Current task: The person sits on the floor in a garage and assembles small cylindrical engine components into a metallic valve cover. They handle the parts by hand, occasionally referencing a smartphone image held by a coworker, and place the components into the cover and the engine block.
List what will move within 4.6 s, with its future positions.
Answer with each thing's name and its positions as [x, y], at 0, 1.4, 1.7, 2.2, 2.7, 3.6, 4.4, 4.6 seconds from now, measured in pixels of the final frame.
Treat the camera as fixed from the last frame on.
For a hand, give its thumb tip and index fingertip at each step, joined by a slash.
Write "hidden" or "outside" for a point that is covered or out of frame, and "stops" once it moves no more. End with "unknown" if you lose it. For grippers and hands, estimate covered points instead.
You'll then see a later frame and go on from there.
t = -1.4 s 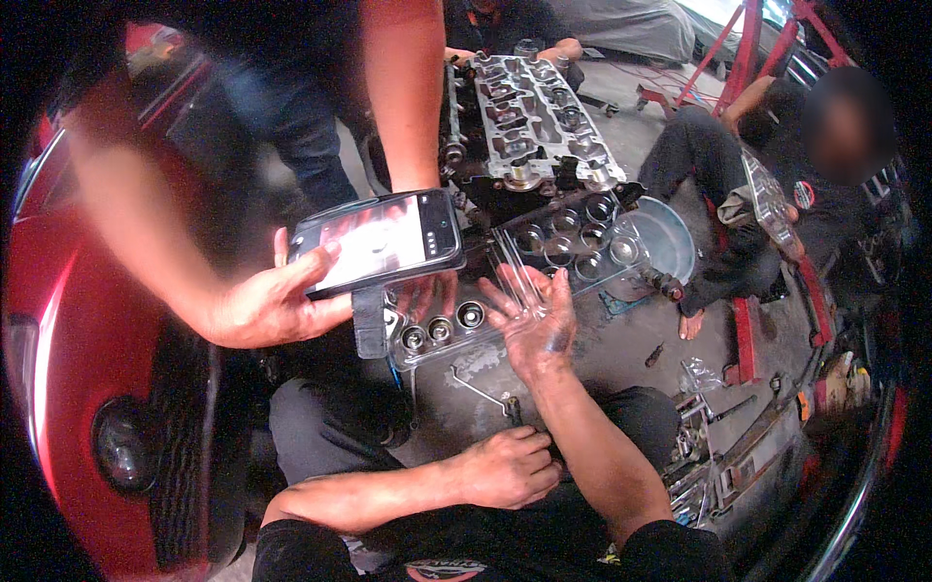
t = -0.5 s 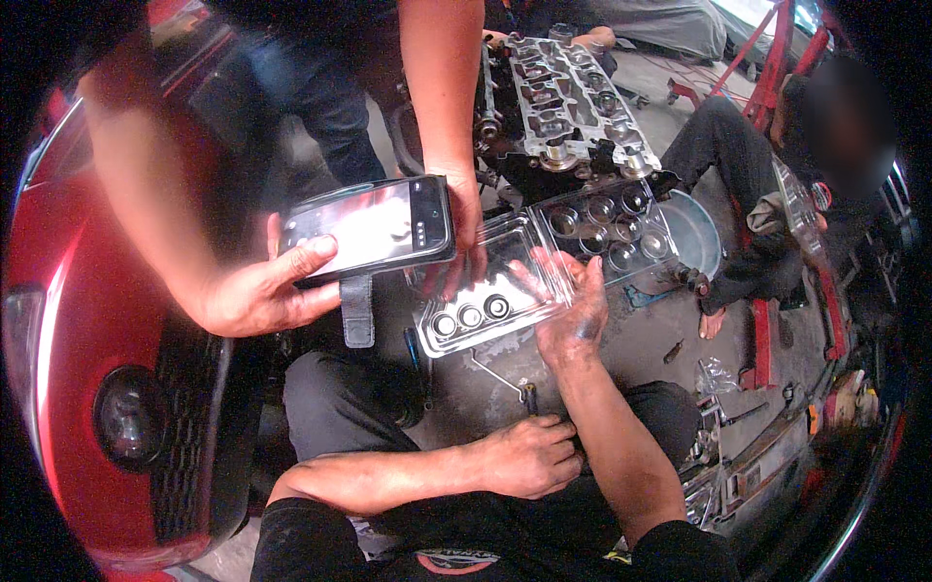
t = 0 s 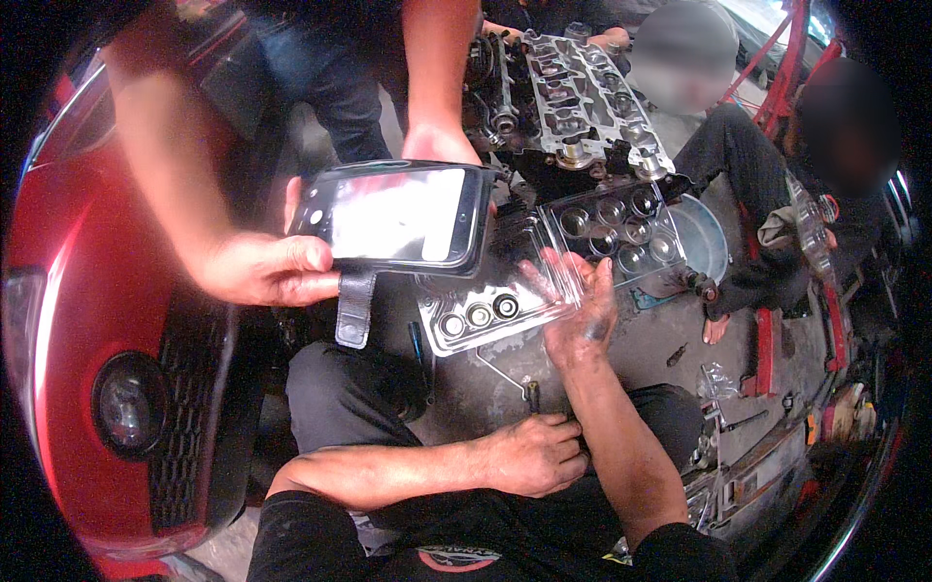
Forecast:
clear plastic clamshell tray: [546, 265] [556, 249] [561, 259] [576, 261] [617, 266] [657, 257] [625, 250] [604, 245]
dark metal valve tappet: [505, 307] [485, 311] [516, 314] [526, 320] [572, 329] [755, 126] stops
left hand: [577, 476]/[570, 465] [387, 281]/[437, 277] [426, 285]/[461, 286] [439, 275]/[473, 285] [473, 263]/[515, 280] [498, 251]/[512, 268] [475, 248]/[518, 278] [449, 252]/[499, 279]
right hand: [611, 260]/[568, 258] [617, 260]/[573, 255] [622, 262]/[584, 253] [625, 275]/[592, 267] [662, 287]/[612, 271] [697, 282]/[650, 261] [657, 280]/[606, 266] [642, 278]/[591, 265]

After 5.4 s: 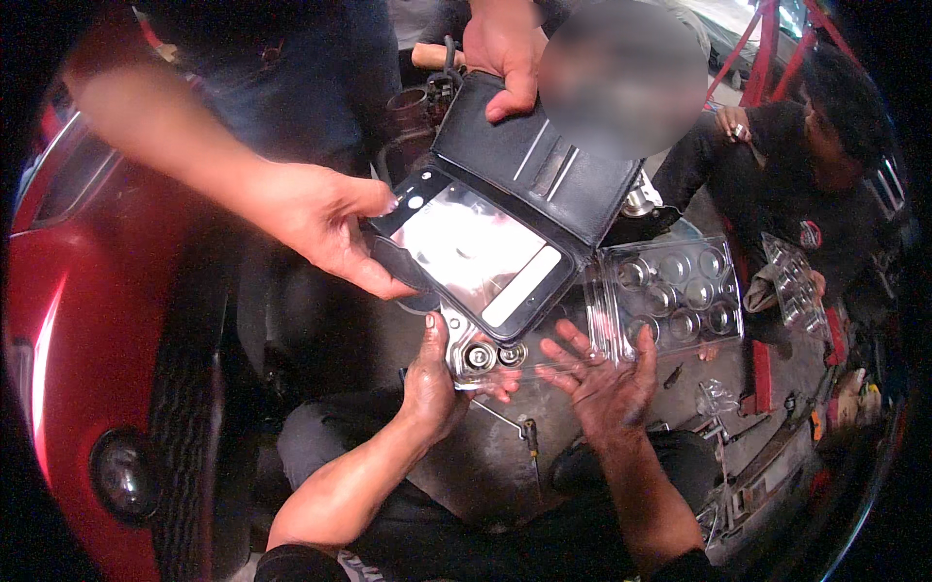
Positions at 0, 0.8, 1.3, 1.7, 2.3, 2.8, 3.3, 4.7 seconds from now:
clear plastic clamshell tray: [594, 310] [593, 304] [595, 308] [596, 306] [607, 305] [611, 321] [601, 315] [597, 298]
dark metal valve tappet: [738, 145] [738, 145] [738, 145] [738, 145] [635, 250] [534, 335] stops
left hand: [426, 313]/[490, 334] [416, 319]/[471, 322] [417, 321]/[466, 324] [419, 320]/[470, 325] [433, 316]/[483, 325] [433, 300]/[485, 319] [441, 324]/[476, 330] [471, 437]/[470, 434]
right hand: [653, 326]/[575, 326] [636, 332]/[581, 317] [635, 330]/[574, 316] [635, 329]/[574, 314] [655, 329]/[590, 313] [657, 314]/[593, 300] [657, 315]/[590, 300] [656, 318]/[593, 307]

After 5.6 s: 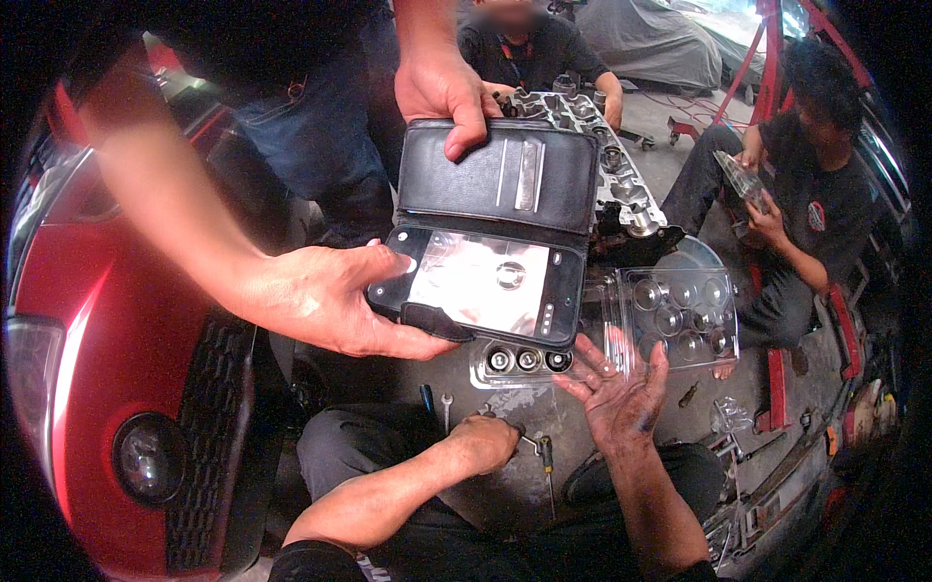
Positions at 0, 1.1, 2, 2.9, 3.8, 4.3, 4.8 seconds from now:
clear plastic clamshell tray: [612, 323] [614, 324] [617, 323] [617, 325] [601, 331] [583, 338] [598, 337]
dark metal valve tappet: [558, 359] [557, 357] [559, 354] [552, 357] [545, 376] [533, 387] [423, 342]
left hand: [498, 449]/[497, 447] [497, 450]/[496, 448] [499, 449]/[502, 444] [484, 397]/[480, 386] [493, 391]/[484, 352] [521, 402]/[520, 363] [436, 349]/[401, 328]
right hand: [666, 341]/[607, 330] [666, 341]/[607, 329] [668, 340]/[609, 330] [667, 343]/[608, 327] [648, 351]/[596, 337] [635, 354]/[579, 345] [644, 355]/[592, 343]

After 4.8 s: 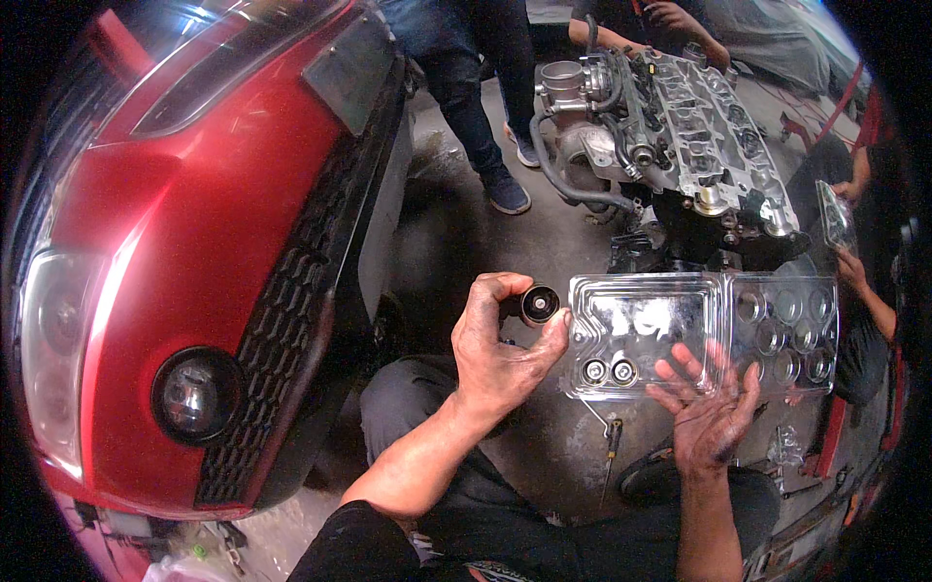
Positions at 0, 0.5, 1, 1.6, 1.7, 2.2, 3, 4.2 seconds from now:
dark metal valve tappet: [540, 304] [537, 306] [539, 308] [537, 294] [536, 294] [552, 307] [554, 319] [564, 324]
left hand: [559, 316]/[526, 286] [560, 319]/[526, 291] [564, 322]/[529, 290] [543, 298]/[541, 270] [539, 297]/[539, 269] [532, 299]/[554, 282] [555, 323]/[563, 298] [566, 331]/[571, 303]

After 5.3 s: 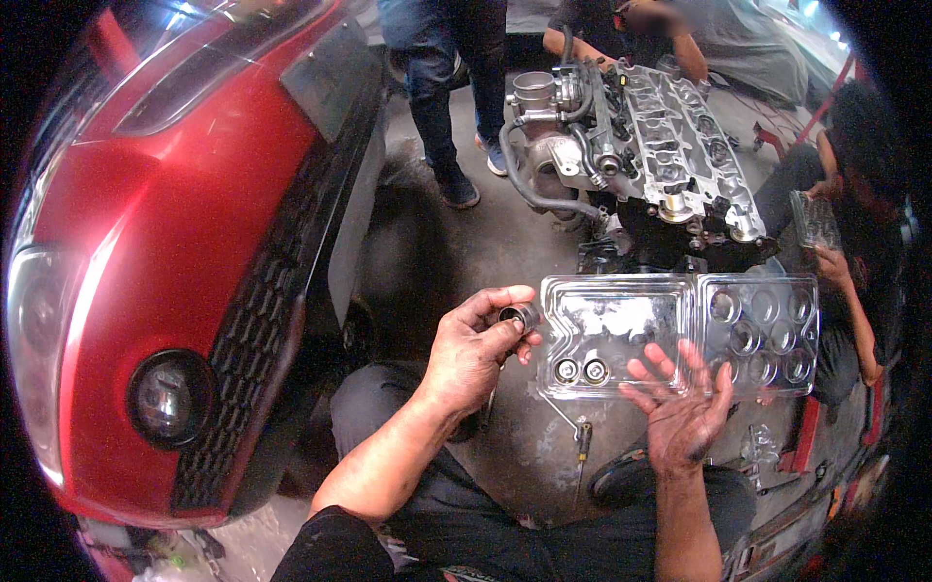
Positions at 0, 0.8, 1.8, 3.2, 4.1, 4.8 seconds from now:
dark metal valve tappet: [517, 319] [441, 283] [457, 278] [412, 269] [409, 272] [460, 283]
left hand: [522, 324]/[527, 294] [429, 294]/[451, 234] [460, 287]/[440, 267] [399, 276]/[429, 269] [387, 265]/[437, 269] [459, 280]/[467, 260]

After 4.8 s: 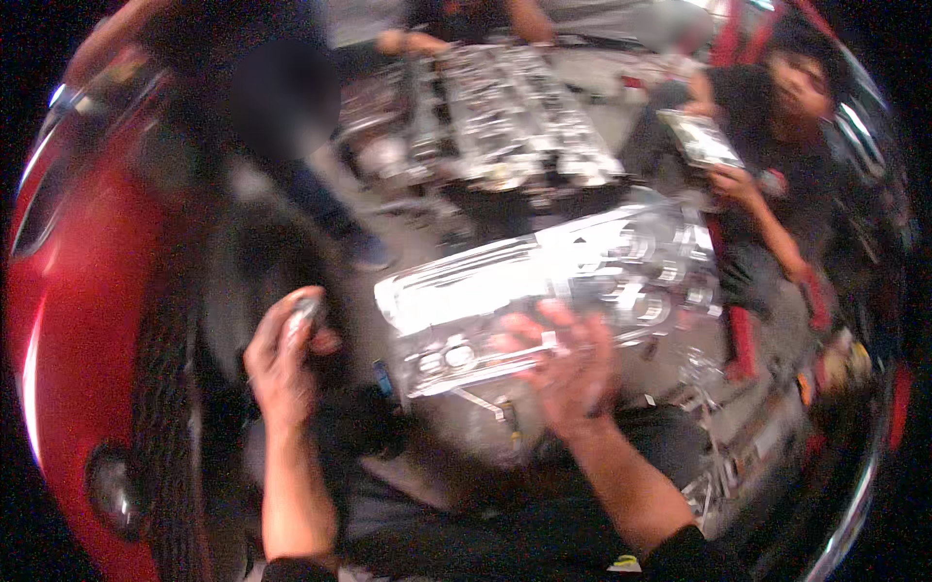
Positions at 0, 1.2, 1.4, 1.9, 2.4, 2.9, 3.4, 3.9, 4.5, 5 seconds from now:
clear plastic clamshell tray: [550, 298] [514, 258] [501, 251] [571, 244] [791, 260] [695, 17] hidden hidden hidden hidden
right hand: [597, 312]/[537, 308] [514, 290]/[471, 271] [517, 289]/[477, 266] [588, 276]/[527, 253] unknown

